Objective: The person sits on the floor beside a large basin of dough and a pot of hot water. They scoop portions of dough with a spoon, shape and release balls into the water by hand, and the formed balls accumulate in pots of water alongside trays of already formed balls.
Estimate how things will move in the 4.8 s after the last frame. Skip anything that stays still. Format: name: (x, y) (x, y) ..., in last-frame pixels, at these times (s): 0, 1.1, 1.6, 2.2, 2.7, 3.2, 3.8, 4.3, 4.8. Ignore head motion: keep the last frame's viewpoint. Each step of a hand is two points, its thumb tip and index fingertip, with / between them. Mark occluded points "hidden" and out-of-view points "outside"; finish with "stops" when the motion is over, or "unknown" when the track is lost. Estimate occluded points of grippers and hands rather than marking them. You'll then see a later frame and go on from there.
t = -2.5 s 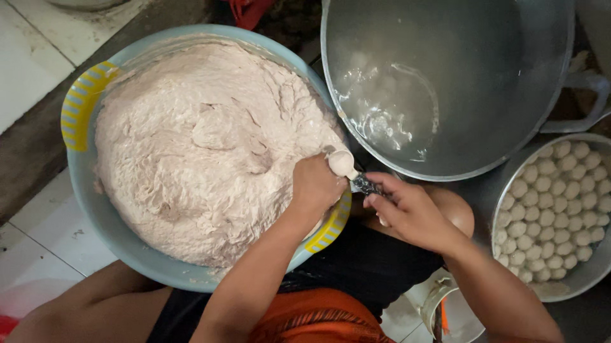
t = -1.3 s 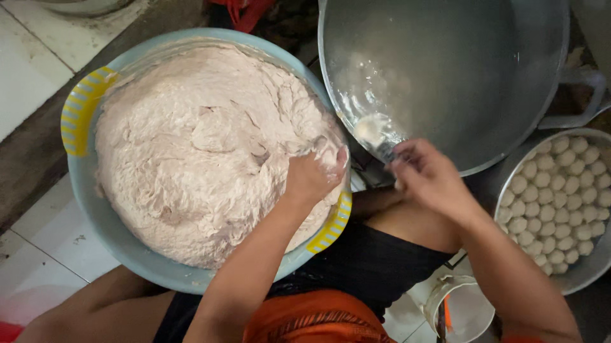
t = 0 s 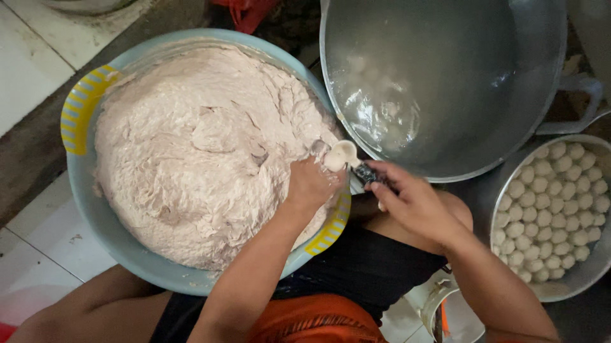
small white scoop spoon with black handle: (360, 168) (405, 89) (395, 115) (363, 150) (380, 135) (353, 162) (376, 141) (348, 165) (377, 85)
left hand: (345, 169)/(334, 160) (321, 166)/(300, 164) (335, 144)/(324, 147) (339, 153)/(318, 155) (332, 145)/(321, 148) (335, 160)/(319, 150) (331, 164)/(335, 155) (329, 166)/(315, 153) (331, 161)/(296, 136)
right hand: (374, 188)/(367, 162) (402, 104)/(410, 82) (406, 138)/(402, 127) (381, 169)/(369, 148) (393, 155)/(386, 136) (371, 179)/(358, 157) (388, 161)/(382, 140) (363, 178)/(348, 164) (376, 103)/(381, 77)

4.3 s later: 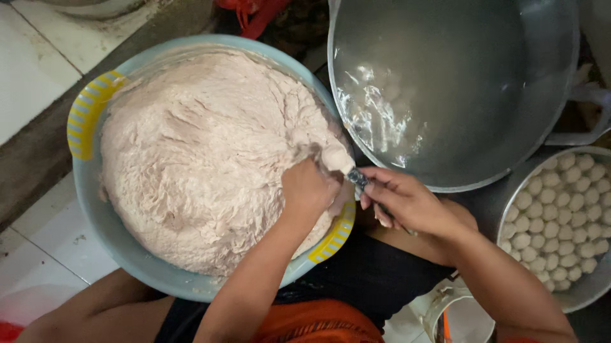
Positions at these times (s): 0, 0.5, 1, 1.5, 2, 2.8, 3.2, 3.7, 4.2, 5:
small white scoop spoon with black handle: (353, 174) (384, 93) (404, 111) (349, 165) (385, 100) (381, 144) (432, 117) (357, 180) (430, 106) (371, 173)
left hand: (334, 174)/(320, 160) (335, 169)/(301, 142) (337, 149)/(329, 149) (334, 161)/(324, 152) (341, 152)/(329, 157) (343, 158)/(315, 165) (343, 163)/(337, 162) (340, 171)/(331, 156) (336, 173)/(304, 179) (349, 171)/(346, 163)
right hand: (368, 189)/(353, 173) (382, 112)/(388, 86) (408, 134)/(404, 120) (365, 184)/(354, 162) (395, 119)/(393, 96) (394, 163)/(385, 139) (433, 142)/(434, 118) (371, 200)/(360, 174) (427, 121)/(432, 93) (386, 190)/(381, 169)

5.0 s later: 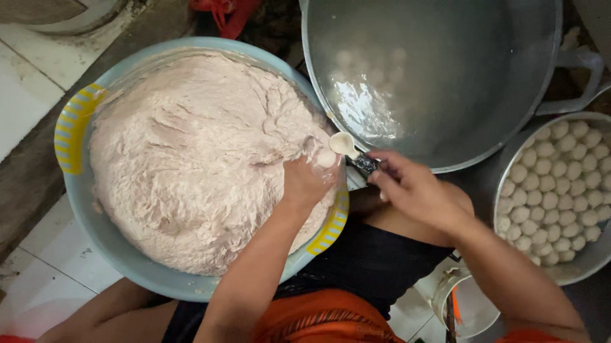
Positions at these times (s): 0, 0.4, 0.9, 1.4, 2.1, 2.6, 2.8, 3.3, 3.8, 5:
small white scoop spoon with black handle: (360, 160) (368, 157) (394, 142) (363, 168) (364, 169) (362, 171) (402, 122) (421, 101) (364, 162) (355, 178)
left hand: (338, 160)/(334, 153) (341, 156)/(318, 160) (334, 160)/(335, 157) (342, 169)/(322, 165) (341, 164)/(326, 157) (338, 180)/(320, 179) (354, 189)/(309, 158) (338, 166)/(303, 142) (345, 165)/(339, 155) (345, 171)/(336, 165)
right hand: (376, 176)/(369, 156) (385, 175)/(374, 156) (403, 163)/(401, 144) (378, 186)/(365, 162) (381, 189)/(371, 162) (375, 186)/(361, 169) (406, 145)/(402, 126) (425, 119)/(432, 99) (378, 184)/(375, 161) (369, 196)/(361, 171)

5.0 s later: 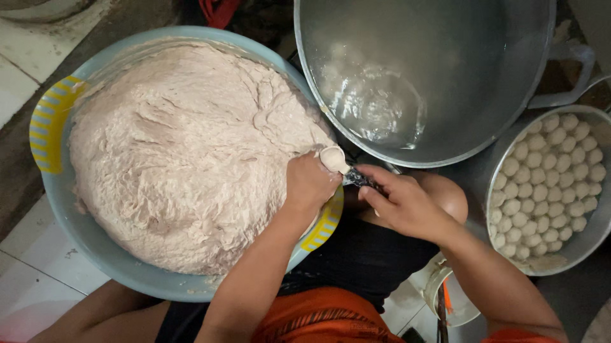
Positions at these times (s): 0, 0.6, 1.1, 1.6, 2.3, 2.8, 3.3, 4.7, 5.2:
small white scoop spoon with black handle: (350, 173) (412, 131) (353, 173) (415, 112) (458, 99) (510, 118) hidden outside outside
left hand: (339, 166)/(330, 160) (338, 157)/(323, 158) (340, 171)/(334, 167) (339, 169)/(312, 169) (314, 183)/(278, 156) (304, 169)/(264, 160) (303, 172)/(272, 140) (298, 153)/(269, 116) unknown
right hand: (364, 192)/(356, 167) (423, 147)/(420, 122) (364, 191)/(356, 166) (414, 127)/(412, 101) (457, 116)/(464, 95) (500, 137)/(502, 135) outside outside outside

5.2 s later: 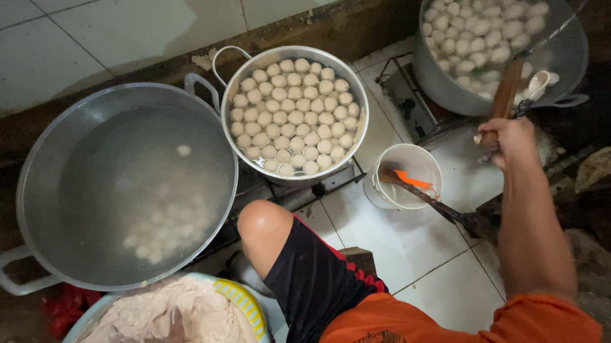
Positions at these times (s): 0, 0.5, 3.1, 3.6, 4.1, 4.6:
small white scoop spoon with black handle: (528, 101) (526, 103) hidden (162, 218) (175, 285) (189, 218)
metal skimmer with wooden handle: (520, 57) (507, 51) hidden hidden hidden hidden
right hand: (483, 118)/(487, 116) (489, 129)/(500, 122) (301, 138)/(307, 118) (175, 225)/(166, 213) (190, 278)/(175, 276) (205, 216)/(189, 210)

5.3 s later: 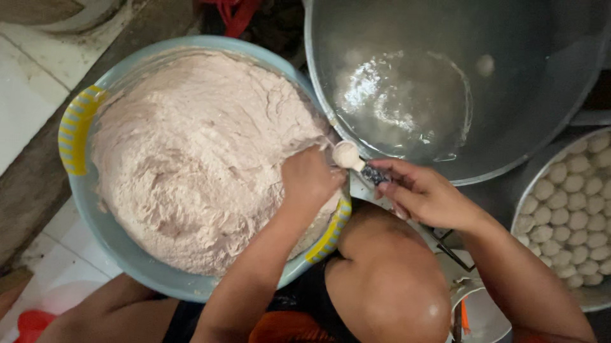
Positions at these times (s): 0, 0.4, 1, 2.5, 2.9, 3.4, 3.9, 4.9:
small white scoop spoon with black handle: (367, 170) (429, 116) (364, 167) (412, 135) (358, 163) (354, 141) (394, 59) (365, 86)
left hand: (342, 165)/(327, 155) (341, 162)/(319, 166) (351, 161)/(341, 155) (351, 155)/(329, 161) (342, 159)/(332, 151) (300, 120)/(274, 134) (320, 122)/(300, 133) (332, 131)/(311, 129)
right hand: (385, 187)/(370, 161) (440, 140)/(439, 113) (384, 188)/(375, 163) (423, 157)/(422, 131) (379, 183)/(369, 157) (368, 152)/(353, 133) (392, 72)/(397, 38) (375, 105)/(371, 80)

